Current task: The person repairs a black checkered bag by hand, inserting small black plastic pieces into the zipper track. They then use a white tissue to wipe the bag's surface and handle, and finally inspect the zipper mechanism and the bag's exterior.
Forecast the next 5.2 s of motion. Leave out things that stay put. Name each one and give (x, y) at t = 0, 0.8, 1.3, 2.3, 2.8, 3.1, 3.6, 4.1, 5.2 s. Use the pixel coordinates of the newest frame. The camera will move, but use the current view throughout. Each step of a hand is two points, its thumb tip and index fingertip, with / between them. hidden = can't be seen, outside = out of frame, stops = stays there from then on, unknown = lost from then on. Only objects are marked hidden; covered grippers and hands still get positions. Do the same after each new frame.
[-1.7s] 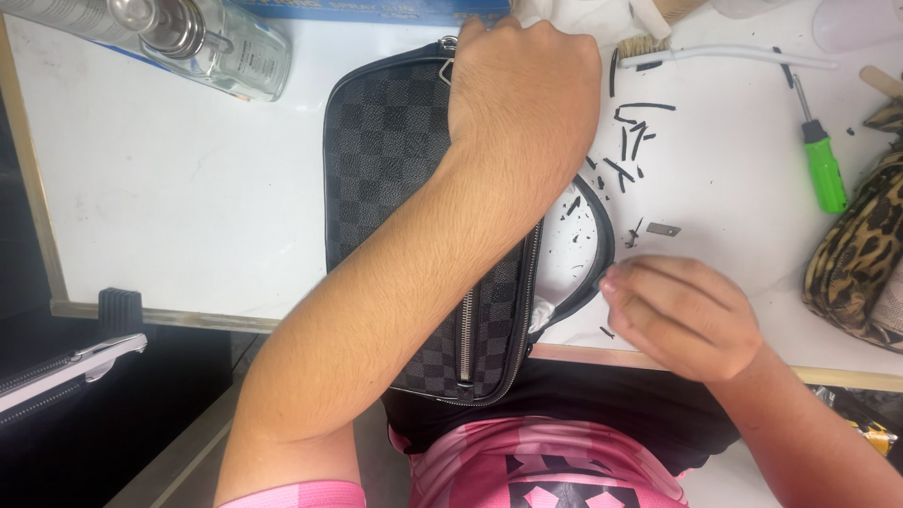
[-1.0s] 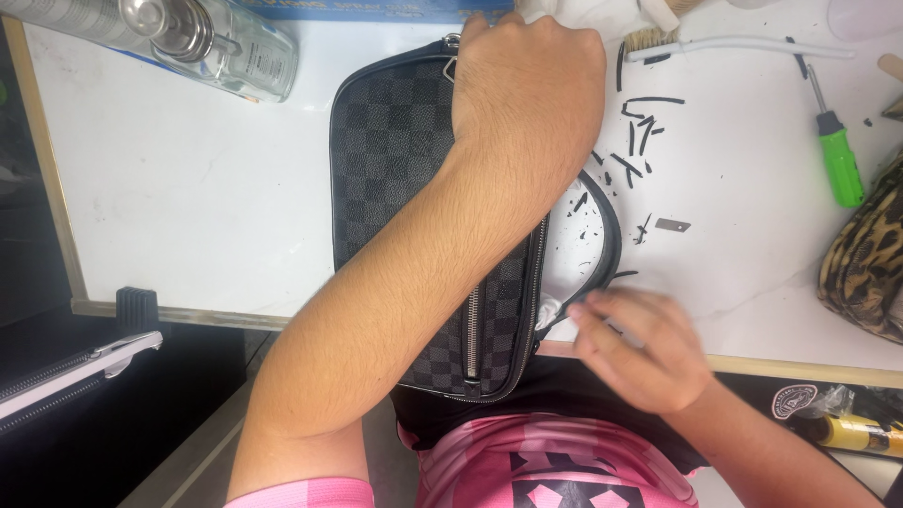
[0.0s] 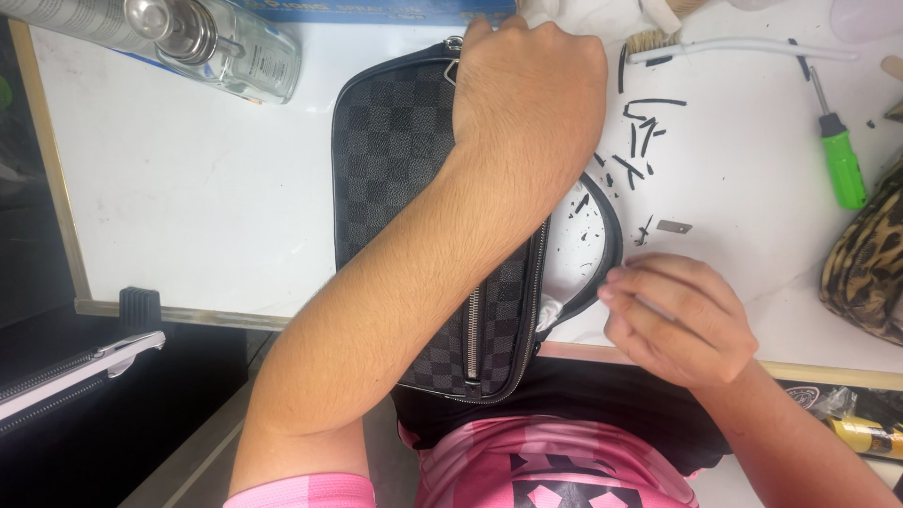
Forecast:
black checkered bag: (432, 212) (436, 212) (437, 209) (448, 266) stops
small dark sandpaper square: hidden hidden hidden (641, 287) (591, 274) (593, 303) (600, 312) (566, 382) (581, 396)
left hand: (562, 86)/(552, 98) (592, 149)/(573, 152) (599, 149)/(578, 152) (637, 187)/(581, 170) (626, 174)/(564, 168) (620, 173)/(561, 168) (617, 164)/(557, 159) (612, 160)/(549, 152) (603, 132)/(539, 133)
right hand: (616, 288)/(615, 289) (620, 274)/(607, 278) (614, 250)/(604, 247) (656, 299)/(658, 286) (599, 289)/(605, 278) (600, 342)/(602, 329) (599, 327)/(611, 318) (551, 399)/(551, 396) (577, 399)/(605, 392)

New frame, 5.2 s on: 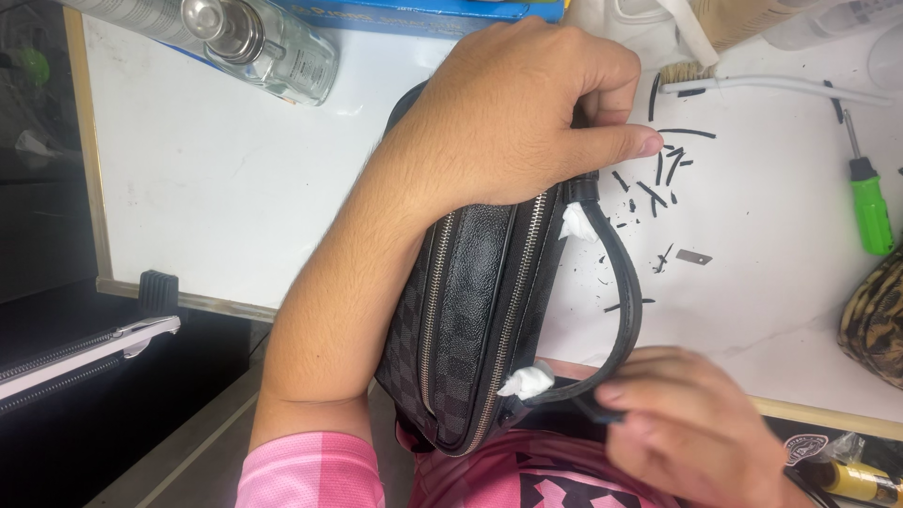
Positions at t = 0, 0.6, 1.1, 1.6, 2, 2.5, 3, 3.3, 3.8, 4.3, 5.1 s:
black checkered bag: (480, 261) (490, 263) (492, 263) (504, 281) (500, 273) (495, 258) (442, 255) (451, 258) (456, 227) (464, 244) (468, 252)
small dark sandpaper square: (604, 409) (666, 267) (649, 219) (663, 213) (660, 186) (729, 175) (776, 108) (765, 111) (769, 95) (777, 100) (771, 105)
left hand: (653, 142)/(584, 138) (674, 148)/(634, 117) (673, 135)/(634, 113) (684, 130)/(660, 126) (700, 116)/(663, 99) (713, 87)/(659, 68) (698, 311)/(673, 257) (546, 328)/(523, 226) (539, 305)/(507, 196) (538, 255)/(532, 157) (599, 190)/(602, 67)
right hand: (598, 412)/(631, 408) (683, 262)/(686, 234) (670, 224)/(668, 206) (680, 236)/(680, 221) (679, 211)/(682, 197) (742, 178)/(752, 146) (774, 118)/(804, 68) (756, 132)/(773, 103) (756, 111)/(768, 81) (764, 116)/(774, 89) (759, 120)/(769, 93)

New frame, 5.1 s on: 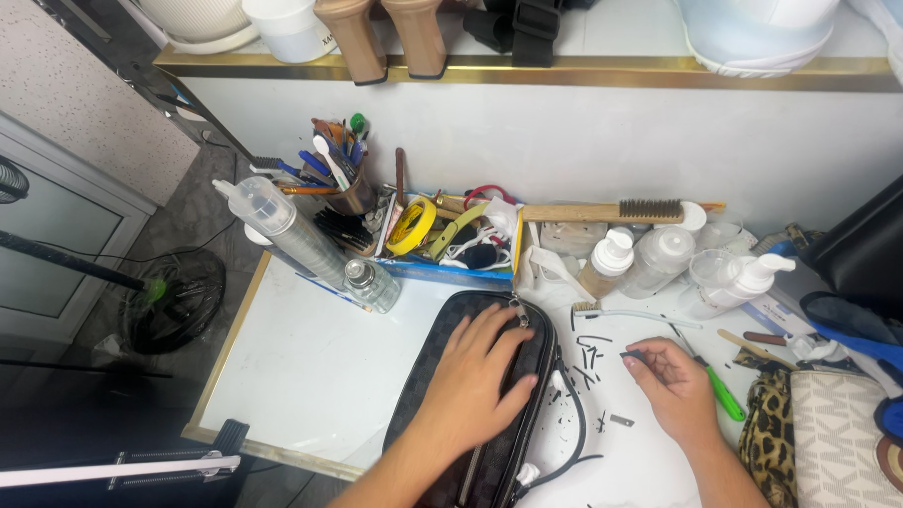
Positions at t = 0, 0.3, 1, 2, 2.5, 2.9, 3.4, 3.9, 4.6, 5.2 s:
black checkered bag: (473, 402) (478, 409) (468, 410) (475, 399) (477, 405) (485, 400) (494, 406) (492, 398) stops
small dark sandpaper square: (632, 356) (634, 355) (637, 348) (635, 349) (644, 355) (595, 366) (595, 382) (595, 391) (593, 382) (595, 398)
left hand: (529, 381)/(523, 333) (570, 347)/(562, 321) (555, 331)/(552, 323) (565, 331)/(552, 321) (556, 323)/(554, 321) (560, 318)/(557, 319) (571, 331)/(569, 330) (569, 322)/(567, 322) stops
right hand: (629, 363)/(629, 350) (630, 364)/(630, 350) (633, 355)/(634, 342) (634, 355)/(635, 340) (640, 359)/(642, 344) (596, 375)/(595, 369) (595, 388)/(596, 386) (594, 395)/(598, 396) (592, 388)/(600, 391) (598, 401)/(604, 403)

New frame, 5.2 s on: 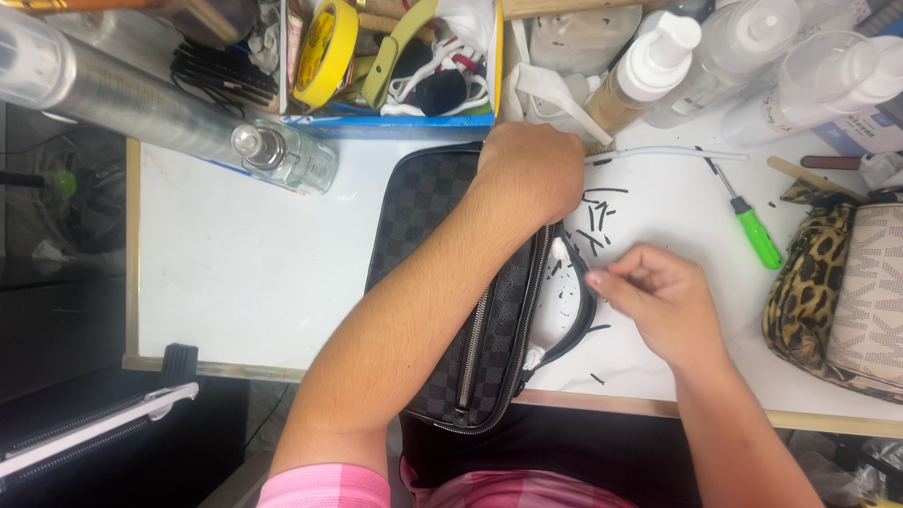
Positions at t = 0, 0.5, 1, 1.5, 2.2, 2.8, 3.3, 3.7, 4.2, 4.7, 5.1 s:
small dark sandpaper square: (593, 271) (582, 251) (591, 267) (596, 274) (589, 250) (596, 272) (600, 265) (602, 280) (604, 322) (574, 355) (570, 358)
left hand: (552, 178)/(551, 174) (552, 183)/(551, 179) (586, 208)/(556, 180) (563, 215)/(551, 187) (564, 213)/(552, 185) (569, 219)/(553, 184) (566, 217)/(553, 186) (566, 217)/(552, 186) (571, 219)/(555, 185) (569, 215)/(554, 183) (563, 212)/(552, 183)
right hand: (596, 275)/(604, 277) (586, 262)/(594, 264) (594, 273)/(602, 277) (598, 278)/(605, 282) (595, 261)/(602, 265) (602, 282)/(613, 290) (606, 278)/(613, 285) (605, 293)/(612, 299) (610, 336)/(616, 318) (577, 366)/(585, 360) (575, 363)/(582, 361)

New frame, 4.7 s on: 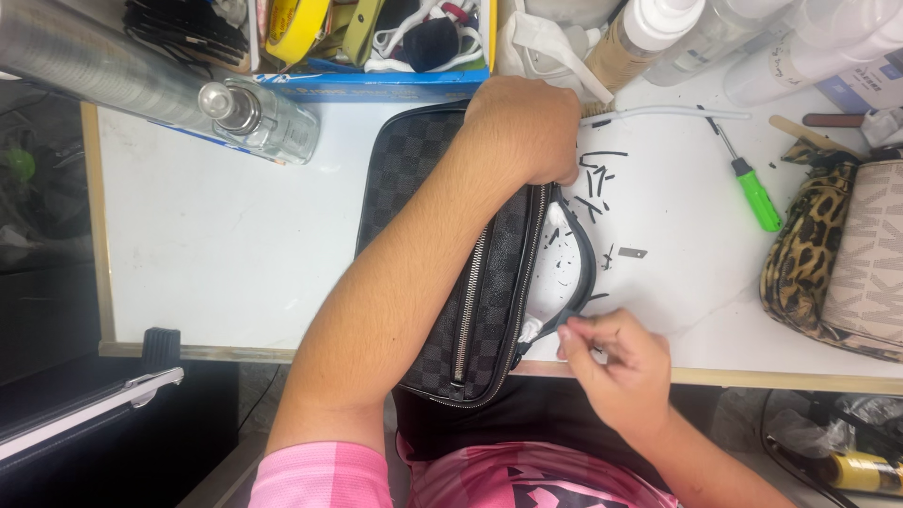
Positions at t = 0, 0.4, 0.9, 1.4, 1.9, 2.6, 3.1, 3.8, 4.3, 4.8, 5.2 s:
small dark sandpaper square: (569, 323) (563, 326) (548, 337) (567, 329) (569, 323) (572, 325) (548, 338) (552, 327) hidden hidden hidden
right hand: (572, 334)/(579, 328) (570, 332)/(577, 329) (558, 340)/(569, 340) (560, 334)/(572, 341) (562, 335)/(574, 342) (565, 335)/(577, 336) (555, 337)/(569, 340) (547, 333)/(560, 335) (565, 362)/(541, 339) (557, 353)/(543, 325) (551, 356)/(541, 329)

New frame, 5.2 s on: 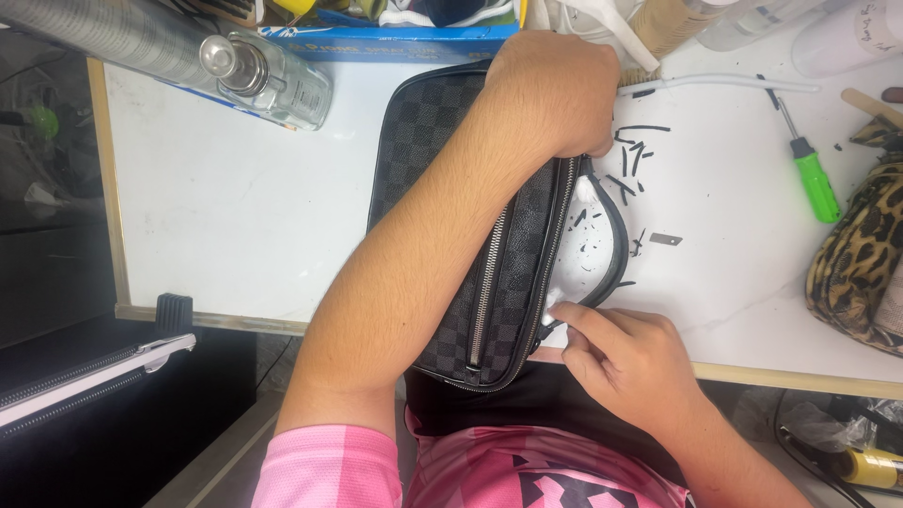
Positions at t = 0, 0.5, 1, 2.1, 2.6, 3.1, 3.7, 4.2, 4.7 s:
black checkered bag: (467, 226) (467, 224) (466, 223) (475, 214) (455, 218) (522, 222) (556, 232) (558, 232) (563, 233)
small dark sandpaper square: hidden (567, 336) hidden (652, 274) (652, 274) hidden hidden hidden hidden
green-handled screwdriver: (807, 164) (807, 164) (807, 164) (807, 164) (777, 177) (624, 310) (587, 317) (598, 314) (606, 309)
white tissue wad: (552, 305) (549, 305) (552, 306) hidden hidden (462, 338) (469, 301) (467, 278) (464, 284)
left hand: (582, 138)/(571, 104) (576, 140)/(572, 101) (585, 143)/(577, 99) (620, 342)/(629, 273) (515, 351)/(517, 327) (445, 359)/(456, 336) (439, 336)/(480, 305) (444, 334)/(495, 263) (452, 332)/(470, 264)
right hand: (570, 337)/(561, 308) (566, 352)/(553, 316) (568, 340)/(560, 318) (693, 255)/(709, 234) (782, 210)/(780, 184) (641, 293)/(640, 281) (583, 335)/(561, 300) (587, 314)/(566, 296) (564, 333)/(537, 301)

